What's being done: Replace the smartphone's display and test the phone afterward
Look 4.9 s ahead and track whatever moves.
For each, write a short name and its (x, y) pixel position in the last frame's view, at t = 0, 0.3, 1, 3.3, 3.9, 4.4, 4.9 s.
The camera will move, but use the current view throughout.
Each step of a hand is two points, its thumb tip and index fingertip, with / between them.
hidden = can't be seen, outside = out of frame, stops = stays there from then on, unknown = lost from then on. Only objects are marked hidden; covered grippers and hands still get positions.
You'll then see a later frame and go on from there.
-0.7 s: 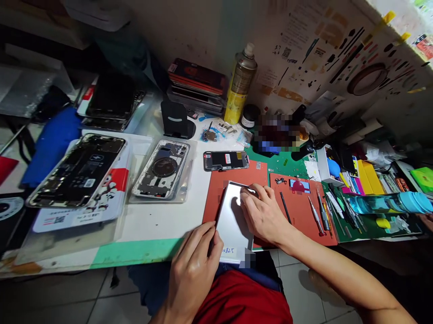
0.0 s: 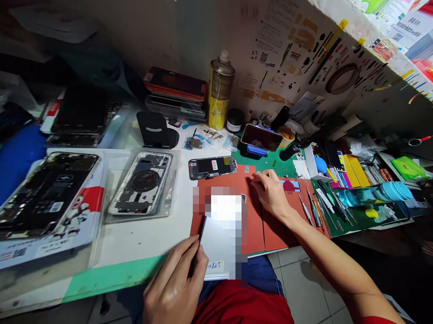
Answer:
phone display with yellow sticker: (212, 167) (212, 167) (212, 167) (212, 167) (220, 166) (236, 192) (235, 224)
left hand: (201, 251)/(206, 247) (198, 253)/(207, 253) (203, 252)/(208, 248) (207, 230)/(209, 225) (205, 176)/(218, 160) (222, 207)/(235, 170) (222, 216)/(223, 212)
right hand: (257, 180)/(250, 179) (252, 178)/(246, 177) (237, 272)/(229, 269) (300, 176)/(296, 180) (247, 292)/(245, 298) (248, 244)/(240, 235) (252, 215)/(241, 218)

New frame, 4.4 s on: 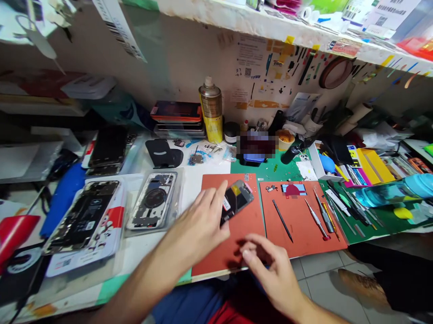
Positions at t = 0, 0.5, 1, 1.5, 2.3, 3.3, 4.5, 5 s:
phone display with yellow sticker: (232, 202) (233, 234) (225, 229) (233, 222) (233, 231) (234, 235) (229, 238) (229, 238)
small earpiece sensor flex cable: (271, 188) (271, 188) (271, 188) (271, 188) (271, 188) (270, 187) (221, 212) (221, 212)
left hand: (222, 217)/(230, 181) (220, 227)/(225, 222) (215, 226)/(222, 222) (200, 234)/(208, 233) (229, 257)/(225, 225) (219, 231)/(225, 208) (221, 241)/(225, 225) (222, 242)/(226, 225)
right hand: (245, 253)/(241, 245) (247, 224)/(241, 227) (235, 243)/(232, 234) (237, 236)/(237, 228) (242, 246)/(244, 250) (275, 185)/(275, 189) (233, 211)/(237, 218) (232, 210)/(237, 218)

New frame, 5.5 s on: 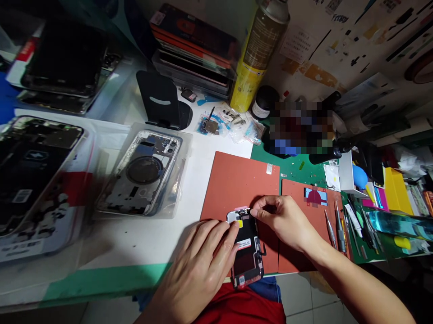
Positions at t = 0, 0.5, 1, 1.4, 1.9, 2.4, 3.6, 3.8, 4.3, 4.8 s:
phone display with yellow sticker: (244, 247) (245, 246) (245, 245) (244, 246) (247, 248) (242, 288) (247, 309) (248, 314) (249, 311) (251, 317)
small earpiece sensor flex cable: (244, 213) (243, 211) (243, 211) (245, 213) (248, 217) (246, 256) (260, 301) (260, 302) (260, 302) (263, 306)
left hand: (232, 244)/(240, 225) (238, 243)/(244, 220) (239, 242)/(243, 219) (232, 248)/(237, 230) (231, 256)/(236, 237) (233, 267)/(230, 232) (248, 293)/(247, 281) (249, 290)/(250, 276) (249, 292)/(251, 280) (253, 295)/(255, 281)
right hand: (252, 208)/(255, 219) (253, 208)/(253, 217) (252, 208)/(255, 213) (268, 229)/(263, 220) (259, 242)/(260, 223) (256, 266)/(252, 244) (267, 283)/(264, 289) (266, 282)/(264, 290) (270, 284)/(266, 287) (270, 284)/(264, 289)

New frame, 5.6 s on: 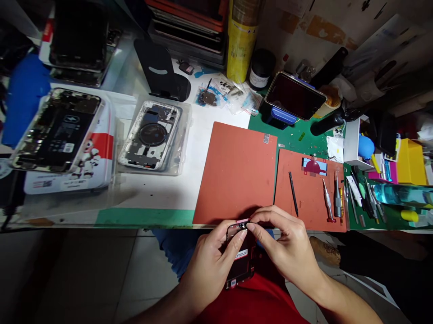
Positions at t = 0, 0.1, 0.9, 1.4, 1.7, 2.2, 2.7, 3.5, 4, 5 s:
small earpiece sensor flex cable: (242, 226) (241, 226) (242, 224) (246, 227) (246, 226) (245, 227) (246, 225) (249, 221) (249, 221) (250, 216)
left hand: (245, 232)/(248, 230) (245, 232)/(248, 230) (245, 229)/(248, 224) (247, 232)/(252, 229) (247, 232)/(253, 231) (248, 233)/(252, 234) (249, 231)/(253, 230) (248, 225)/(248, 229) (248, 225)/(249, 233) (248, 218)/(246, 223)
right hand: (253, 224)/(249, 228) (253, 224)/(250, 229) (254, 222)/(248, 228) (252, 219)/(243, 222) (257, 221)/(244, 225) (257, 226)/(245, 226) (259, 221)/(246, 225) (254, 226)/(252, 211) (254, 222)/(251, 221) (265, 216)/(259, 209)

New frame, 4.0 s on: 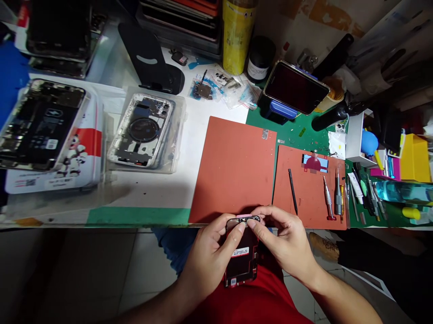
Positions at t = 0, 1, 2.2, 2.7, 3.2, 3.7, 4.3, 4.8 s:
phone display with yellow sticker: (242, 251) (241, 247) (246, 252) (247, 254) (248, 226) (248, 202) stops
small earpiece sensor flex cable: (246, 221) (248, 216) (250, 214) (250, 214) (254, 194) (250, 174) stops
left hand: (245, 225)/(246, 233) (245, 217)/(243, 222) (247, 221)/(251, 223) (249, 223)/(256, 227) (255, 197)/(248, 204) (235, 194)/(244, 178) (235, 194)/(247, 179) (233, 195)/(249, 175)
right hand: (251, 222)/(248, 220) (262, 215)/(256, 208) (255, 214)/(253, 207) (258, 213)/(256, 208) (259, 196)/(258, 186) (255, 175)/(251, 172) (256, 175)/(255, 166) (309, 206)/(305, 210)

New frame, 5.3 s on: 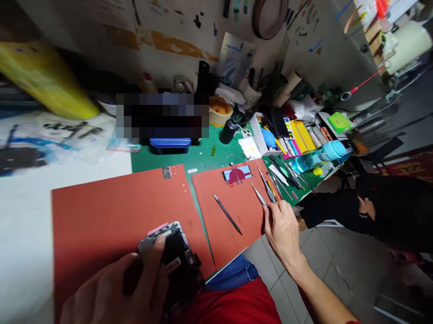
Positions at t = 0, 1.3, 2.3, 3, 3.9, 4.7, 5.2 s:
silver screwdriver with red cap: (261, 200) (208, 178) (187, 247) (183, 256) (187, 250) (185, 249) (183, 250)
left hand: (153, 272)/(160, 242) (115, 292)/(125, 285) (131, 290)/(136, 290) (133, 294)/(141, 291) (143, 289)/(142, 282) (135, 289)/(142, 288) (139, 287)/(140, 282)
right hand: (268, 207)/(264, 209) (203, 181)/(221, 165) (190, 252)/(193, 224) (188, 263)/(186, 238) (191, 254)/(194, 224) (185, 255)/(191, 224) (188, 252)/(189, 223)

